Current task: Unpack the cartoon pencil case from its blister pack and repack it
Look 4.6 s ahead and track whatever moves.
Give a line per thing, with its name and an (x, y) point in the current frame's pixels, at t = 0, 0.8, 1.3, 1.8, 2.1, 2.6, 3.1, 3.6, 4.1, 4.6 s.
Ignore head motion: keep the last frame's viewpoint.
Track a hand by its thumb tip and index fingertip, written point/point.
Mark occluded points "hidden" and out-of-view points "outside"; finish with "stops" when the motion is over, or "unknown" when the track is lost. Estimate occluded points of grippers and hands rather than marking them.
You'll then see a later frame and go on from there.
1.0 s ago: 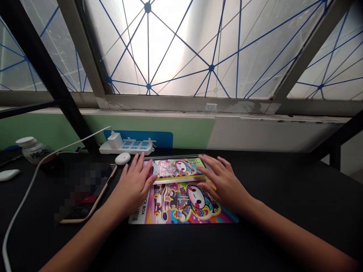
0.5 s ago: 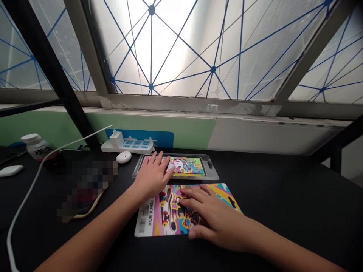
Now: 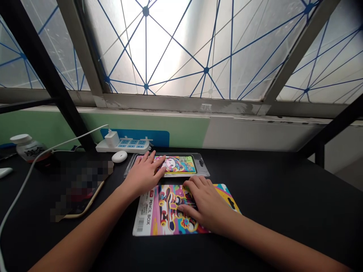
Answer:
green cartoon pencil case: (166, 165) (159, 178) (161, 179) (162, 179) (171, 184) (179, 182) (177, 179) (176, 175) (174, 172) (169, 187)
colorful printed backing card: (186, 209) (228, 188) (233, 185) (230, 185) (224, 191) (230, 186) (191, 183) (192, 184) (177, 180) (173, 193)
clear plastic blister tray: (169, 166) (161, 179) (162, 181) (162, 180) (171, 185) (182, 184) (180, 179) (178, 175) (176, 170) (172, 188)
left hand: (166, 168)/(165, 156) (171, 177)/(166, 173) (171, 177)/(173, 166) (172, 177)/(172, 166) (184, 177)/(186, 170) (158, 152)/(164, 153) (143, 147)/(157, 150) (156, 167)/(157, 151) (145, 140)/(158, 155) (162, 187)/(169, 179)
right hand: (179, 204)/(183, 190) (210, 171)/(217, 175) (209, 168)/(214, 174) (206, 166)/(210, 170) (199, 169)/(202, 174) (208, 176)/(207, 170) (164, 174)/(170, 170) (193, 173)/(200, 171) (198, 182)/(200, 184) (180, 215)/(184, 206)

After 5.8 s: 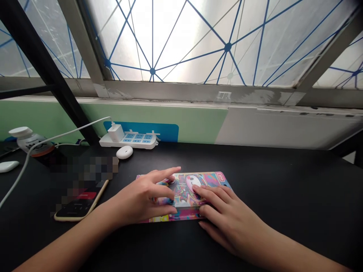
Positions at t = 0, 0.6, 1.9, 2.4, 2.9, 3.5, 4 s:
green cartoon pencil case: (179, 190) (176, 191) (182, 185) (180, 178) hidden hidden hidden
colorful printed backing card: (183, 197) (180, 201) (185, 183) (186, 165) (182, 178) (185, 179) (183, 186)
clear plastic blister tray: (181, 194) (178, 197) (183, 186) (182, 177) hidden hidden hidden
left hand: (173, 209)/(174, 206) (179, 210)/(178, 175) (181, 199)/(177, 158) (175, 191)/(168, 165) (170, 198)/(165, 185) (165, 173)/(162, 176) (170, 213)/(171, 166)
right hand: (204, 220)/(202, 216) (182, 191)/(181, 173) (196, 194)/(199, 169) (189, 191)/(197, 173) (201, 185)/(195, 183) (211, 167)/(207, 166) (195, 204)/(183, 177)

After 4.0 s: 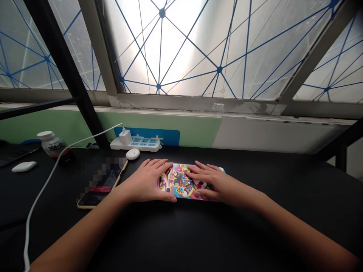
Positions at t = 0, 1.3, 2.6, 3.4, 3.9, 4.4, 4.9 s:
green cartoon pencil case: hidden (178, 183) (178, 166) (180, 168) (182, 168) (187, 195) (190, 198)
colorful printed backing card: (184, 181) (267, 198) (185, 194) (186, 190) stops
clear plastic blister tray: hidden (177, 183) (185, 166) stops
left hand: (174, 201)/(174, 165) (174, 202)/(176, 166) (182, 179)/(179, 159) (181, 174)/(178, 161) (175, 170)/(173, 153) (163, 202)/(172, 187) (161, 216)/(159, 176)
right hand: (195, 194)/(184, 173) (253, 200)/(235, 184) (160, 227)/(156, 198) (198, 176)/(195, 161) (201, 172)/(199, 159) (227, 208)/(218, 205) (221, 220)/(214, 197)

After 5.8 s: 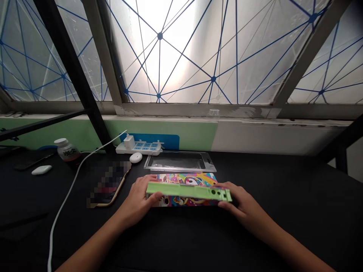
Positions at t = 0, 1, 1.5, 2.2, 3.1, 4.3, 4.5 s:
green cartoon pencil case: (189, 193) (181, 189) (181, 191) (184, 190) (178, 156) (174, 161) (173, 161)
colorful printed backing card: (184, 185) (184, 185) (184, 185) (184, 185) (184, 185) (189, 195) (192, 208)
left hand: (162, 190)/(160, 181) (164, 202)/(156, 169) (152, 183)/(160, 177) (147, 184)/(150, 169) (169, 155)/(160, 144) (172, 163)/(170, 156) (172, 163)/(169, 157)
right hand: (219, 199)/(214, 190) (182, 179)/(182, 179) (196, 221)/(189, 204) (218, 197)/(215, 178) (202, 164)/(202, 150) (187, 190)/(189, 182) (188, 188)/(195, 187)

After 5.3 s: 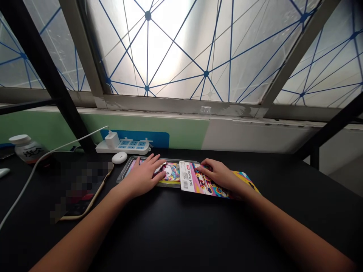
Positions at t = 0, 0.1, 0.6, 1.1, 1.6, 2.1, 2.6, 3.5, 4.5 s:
green cartoon pencil case: (157, 172) (158, 172) (160, 173) (161, 173) (165, 181) (169, 183) (174, 180) (182, 173) (178, 177)
colorful printed backing card: (218, 181) (219, 182) (236, 177) (239, 176) (215, 188) (214, 187) (179, 185) (183, 181) (178, 191)
clear plastic blister tray: (159, 173) (160, 172) (163, 174) (162, 175) (168, 183) (167, 187) (174, 180) (184, 169) (176, 182)
left hand: (166, 172)/(167, 163) (166, 172)/(168, 163) (166, 173)/(169, 164) (166, 173)/(168, 164) (179, 176)/(182, 167) (143, 146)/(152, 149) (141, 145)/(152, 150) (166, 178)/(167, 175) (171, 190)/(171, 160)
right hand: (199, 167)/(201, 168) (200, 167)/(202, 170) (211, 164)/(213, 165) (213, 163)/(215, 163) (192, 170)/(194, 172) (201, 184)/(198, 167) (158, 181)/(162, 165) (201, 180)/(201, 180) (194, 193)/(193, 163)

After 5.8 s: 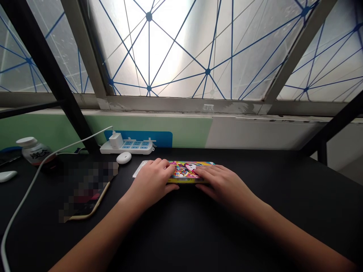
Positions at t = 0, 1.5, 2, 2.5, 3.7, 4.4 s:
green cartoon pencil case: (181, 180) (176, 174) (168, 171) (170, 167) (178, 169) (177, 169)
colorful printed backing card: (180, 170) (228, 174) (237, 177) (226, 216) (185, 204) (185, 204)
clear plastic blister tray: hidden (177, 175) (170, 173) (173, 168) (179, 173) (179, 173)
left hand: (176, 186)/(174, 172) (176, 176)/(170, 160) (164, 168)/(161, 157) (167, 166)/(162, 156) (170, 168)/(169, 164) (169, 165)/(164, 155)
right hand: (199, 184)/(192, 174) (205, 184)/(199, 170) (212, 183)/(196, 168) (192, 238)/(171, 216) (191, 172)/(192, 162) (191, 174)/(195, 160)

